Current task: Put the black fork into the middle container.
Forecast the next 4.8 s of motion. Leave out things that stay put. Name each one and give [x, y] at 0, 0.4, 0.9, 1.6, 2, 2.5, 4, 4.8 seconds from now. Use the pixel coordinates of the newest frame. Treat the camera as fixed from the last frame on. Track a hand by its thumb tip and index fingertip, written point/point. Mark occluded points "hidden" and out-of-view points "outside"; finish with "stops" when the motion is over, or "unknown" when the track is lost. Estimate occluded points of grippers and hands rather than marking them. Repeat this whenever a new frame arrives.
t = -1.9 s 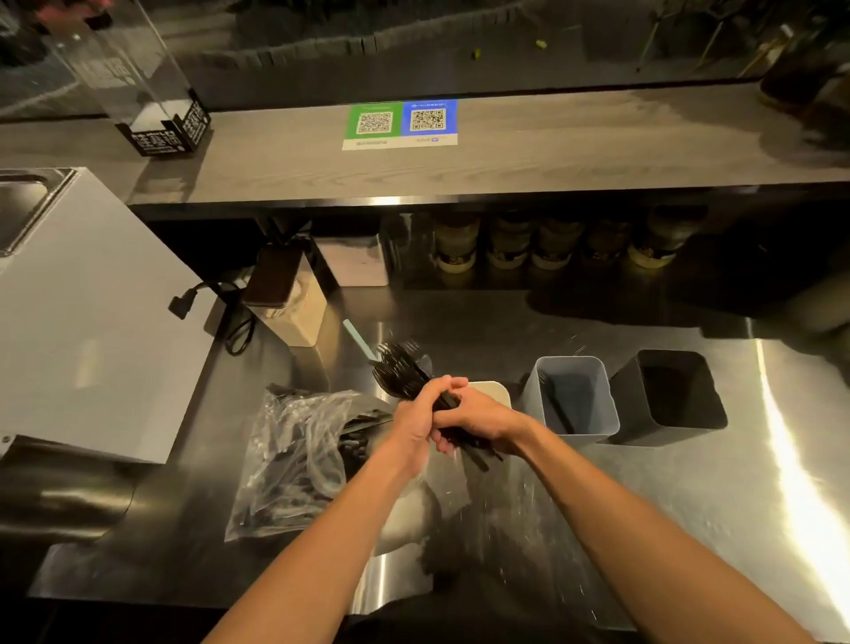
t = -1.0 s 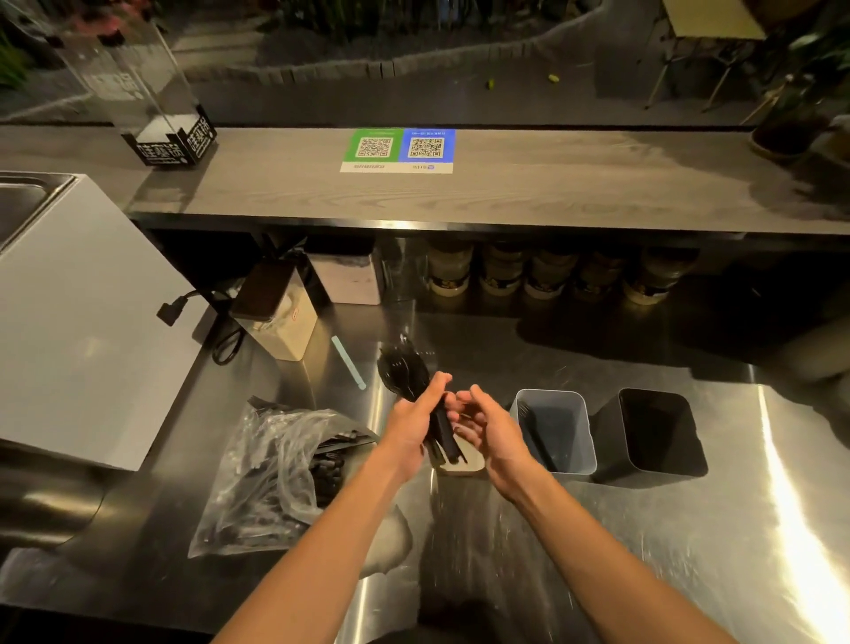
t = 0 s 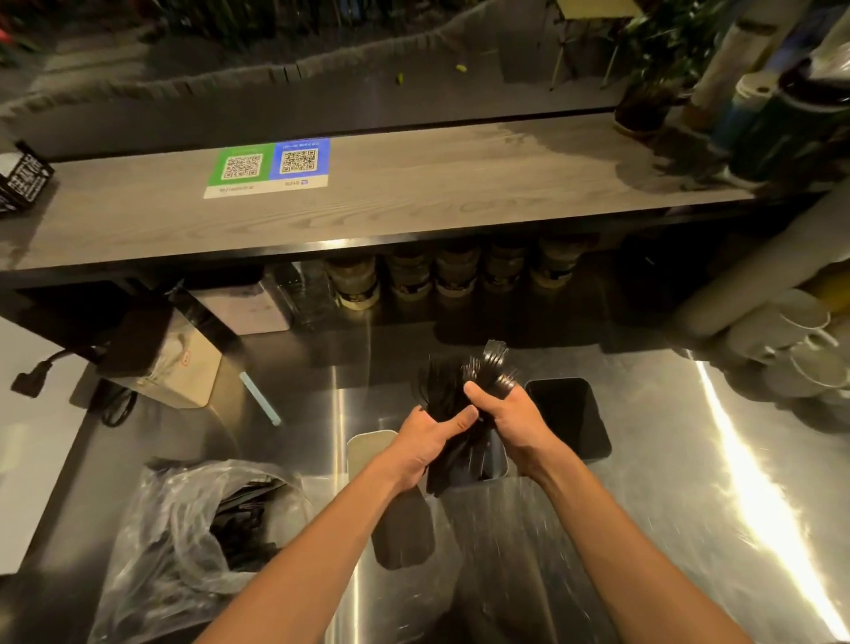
bunch of black plastic forks: [461, 414] [475, 404] [476, 403] [460, 417] [453, 422] [450, 425] [447, 433] [450, 447]
clear plastic bag of cutlery: [199, 544] [199, 544] [199, 544] [199, 544] [199, 544] [199, 544] [199, 544] [212, 526]
left hand: [476, 406]/[475, 402] [469, 374]/[477, 382] [470, 379]/[469, 385] [457, 417]/[441, 388] [450, 449]/[445, 397] [465, 446]/[438, 383] [431, 454]/[417, 442] [200, 555]/[197, 523]
right hand: [468, 383]/[458, 377] [485, 372]/[477, 364] [477, 378]/[470, 369] [462, 409]/[454, 393] [455, 422]/[460, 382] [454, 416]/[447, 397] [429, 421]/[421, 411] [230, 535]/[227, 531]

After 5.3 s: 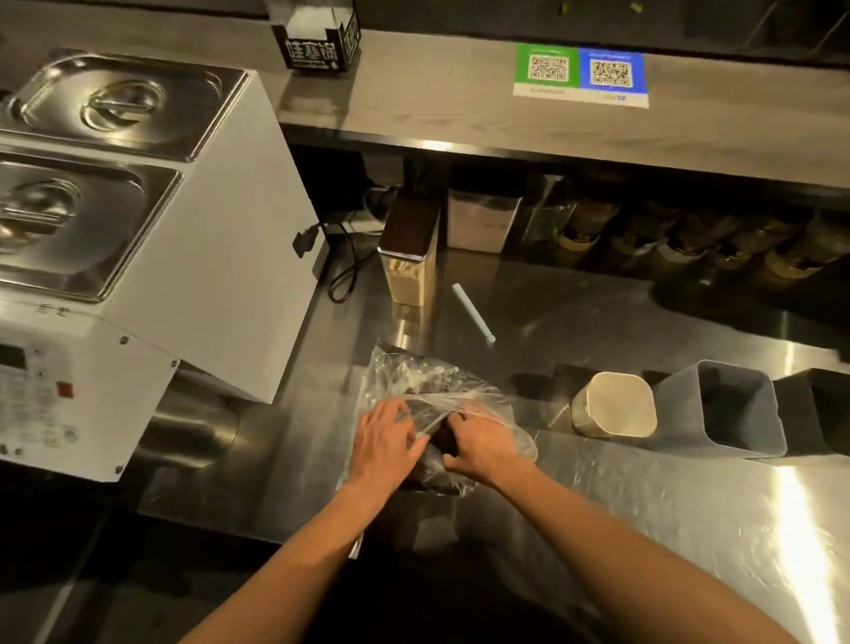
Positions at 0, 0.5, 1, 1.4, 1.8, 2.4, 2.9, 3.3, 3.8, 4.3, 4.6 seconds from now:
bunch of black plastic cutlery, mostly knives: hidden hidden [446, 440] [460, 438] [468, 429] [474, 426] [481, 421] [503, 399] [460, 373] [445, 368] [444, 360]
left hand: [425, 438]/[413, 440] [413, 437]/[395, 409] [416, 433]/[396, 404] [430, 441]/[448, 408] [434, 426]/[439, 404] [428, 438]/[434, 408] [412, 421]/[423, 387] [406, 408]/[418, 375] [490, 368]/[494, 376] [462, 344]/[471, 356] [468, 342]/[466, 339]
right hand: [443, 452]/[452, 424] [449, 466]/[450, 419] [456, 450]/[454, 433] [458, 443]/[458, 434] [462, 429]/[459, 421] [486, 438]/[485, 427] [503, 438]/[499, 427] [520, 433]/[519, 421] [463, 414]/[470, 417] [460, 375]/[457, 385] [478, 368]/[448, 374]

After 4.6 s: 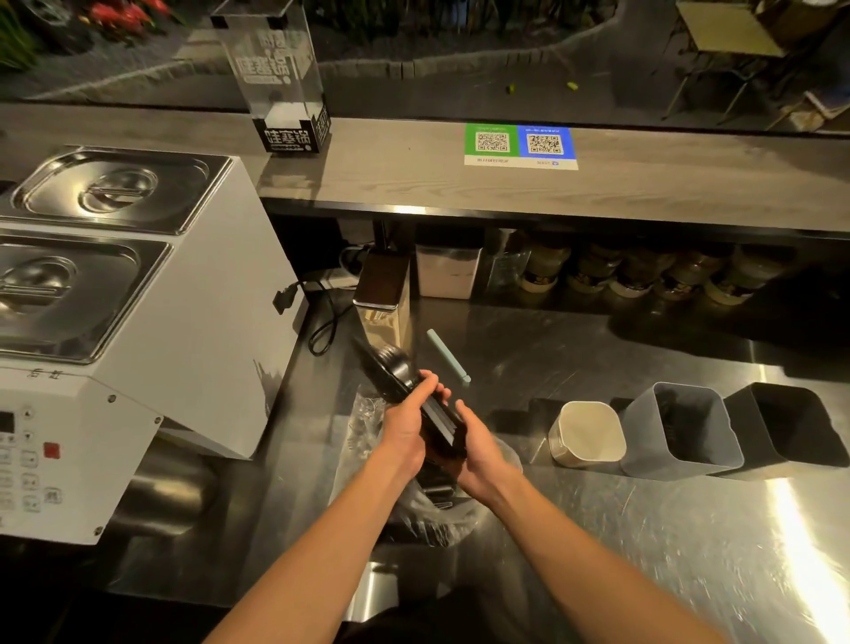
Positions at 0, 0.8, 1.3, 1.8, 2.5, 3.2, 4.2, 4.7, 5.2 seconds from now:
bunch of black plastic cutlery, mostly knives: [420, 398] [486, 437] [623, 438] [700, 412] [693, 405] [688, 413] [680, 406] [683, 405] [699, 397]
small bunch of black plastic forks: hidden hidden [651, 435] [788, 403] [783, 396] [775, 407] [773, 377] [742, 400] hidden
left hand: [440, 379]/[437, 376] [514, 437]/[521, 431] [641, 431]/[652, 428] [725, 406]/[735, 411] [713, 386]/[721, 396] [711, 396]/[724, 403] [699, 396]/[711, 408] [710, 401]/[709, 404] [691, 395]/[710, 402]
right hand: [453, 404]/[425, 412] [497, 396]/[492, 417] [643, 407]/[629, 408] [782, 374]/[746, 383] [768, 364]/[748, 366] [748, 364]/[733, 374] [753, 354]/[733, 351] [712, 408]/[722, 368] [711, 385]/[721, 384]

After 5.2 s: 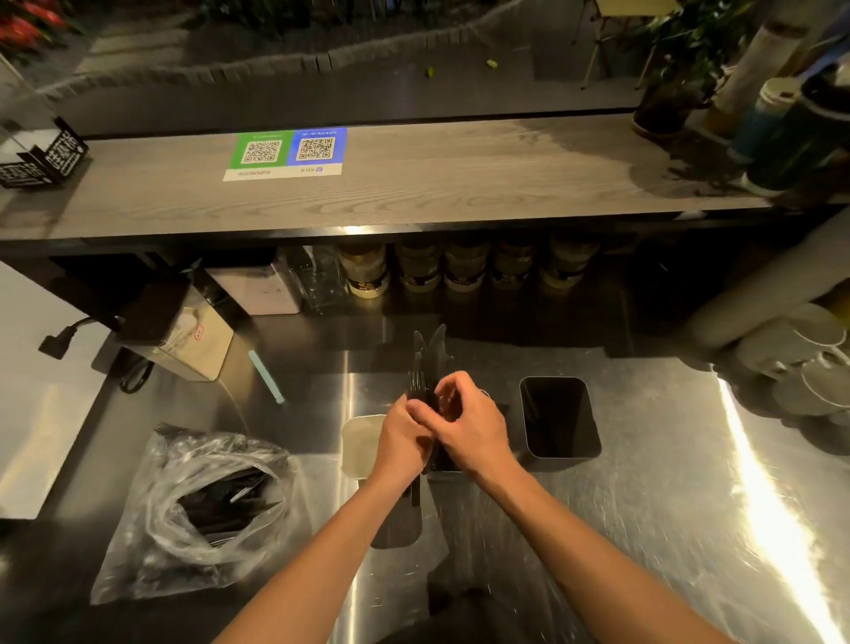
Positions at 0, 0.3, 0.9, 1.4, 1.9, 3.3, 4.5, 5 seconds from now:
bunch of black plastic cutlery, mostly knives: [422, 409] [425, 413] [403, 406] [409, 408] [458, 408] [413, 401] [411, 403] [505, 380]
black plastic fork: hidden [450, 389] [487, 390] [471, 403] hidden hidden hidden hidden
few black plastic forks: hidden hidden hidden hidden [488, 389] [483, 378] [452, 418] hidden
left hand: [432, 405]/[448, 410] [455, 426]/[445, 404] [420, 387]/[430, 398] [437, 399]/[435, 410] [474, 395]/[487, 397] [440, 380]/[454, 388] [438, 385]/[439, 397] [531, 417]/[536, 395]
right hand: [411, 400]/[435, 395] [431, 390]/[443, 392] [467, 380]/[479, 376] [457, 393]/[462, 381] [483, 372]/[469, 372] [495, 357]/[493, 349] [457, 397]/[451, 376] [505, 364]/[493, 364]

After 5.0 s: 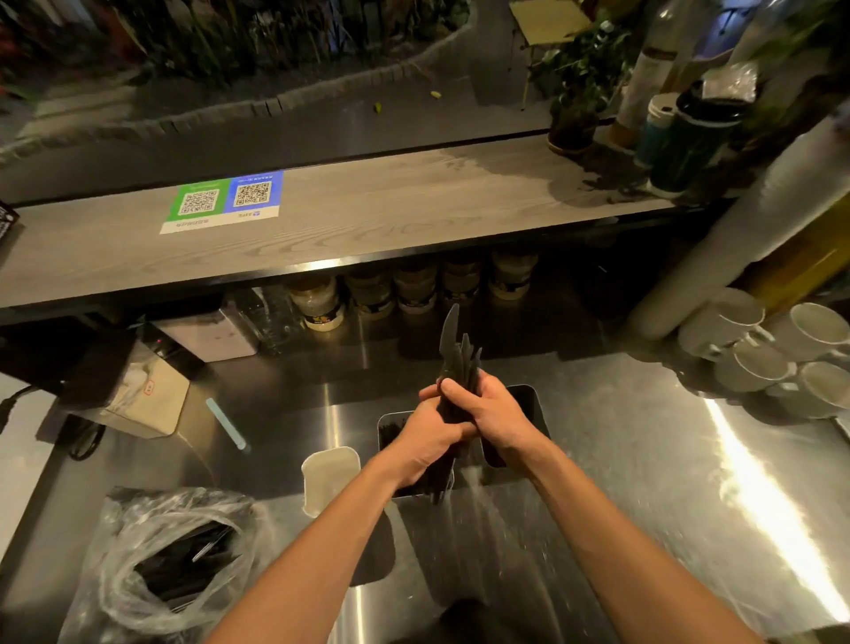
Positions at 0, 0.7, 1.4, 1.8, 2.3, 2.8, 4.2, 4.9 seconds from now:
clear plastic bag of cutlery: [166, 568] [166, 568] [166, 568] [166, 568] [166, 568] [166, 568] [166, 564] [183, 558]
bunch of black plastic cutlery, mostly knives: [454, 396] [516, 358] [495, 400] [497, 416] [508, 424] stops
left hand: [478, 428]/[481, 407] [544, 393]/[530, 371] [494, 379]/[499, 381] [485, 416]/[493, 392] [442, 411]/[448, 404] [268, 480]/[279, 482] [101, 625]/[101, 612] [115, 612]/[115, 590]
right hand: [445, 381]/[436, 382] [512, 351]/[500, 354] [495, 408]/[485, 399] [495, 428]/[502, 384] [459, 420]/[455, 398] [290, 489]/[285, 479] [153, 624]/[174, 567] [168, 616]/[186, 560]

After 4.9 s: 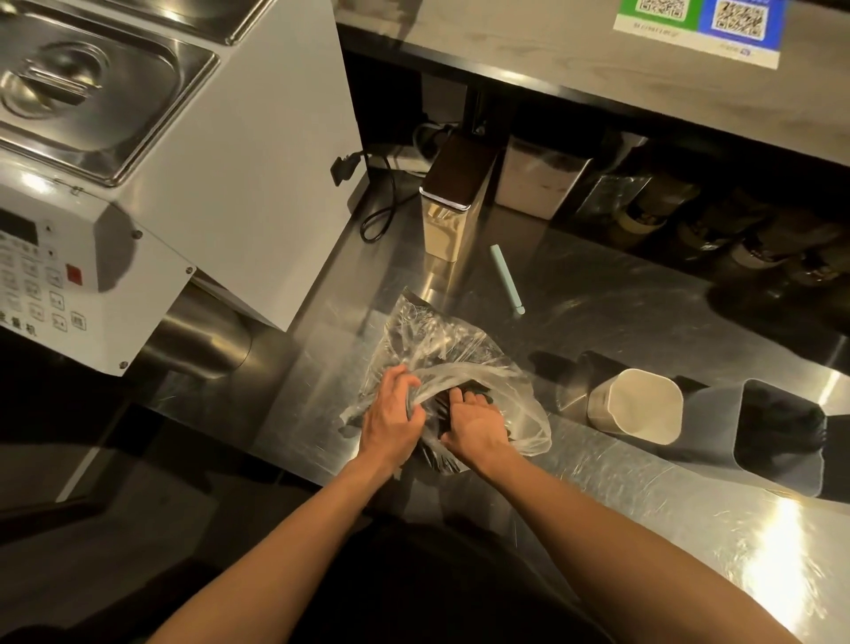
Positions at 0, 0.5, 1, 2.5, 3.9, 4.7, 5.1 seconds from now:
bunch of black plastic cutlery, mostly knives: hidden [453, 406] [461, 406] [676, 419] [792, 386] [774, 389] [767, 388]
black plastic fork: hidden hidden hidden hidden hidden outside [840, 450]
left hand: [418, 405]/[421, 387] [418, 404]/[422, 386] [420, 407]/[427, 390] [701, 380]/[667, 375] [838, 344]/[817, 377] [799, 338]/[796, 369] [802, 358]/[800, 367]
right hand: [442, 428]/[455, 388] [443, 429]/[458, 399] [456, 427]/[468, 410] [658, 424]/[670, 445] [830, 429]/[828, 395] outside [827, 440]/[831, 436]

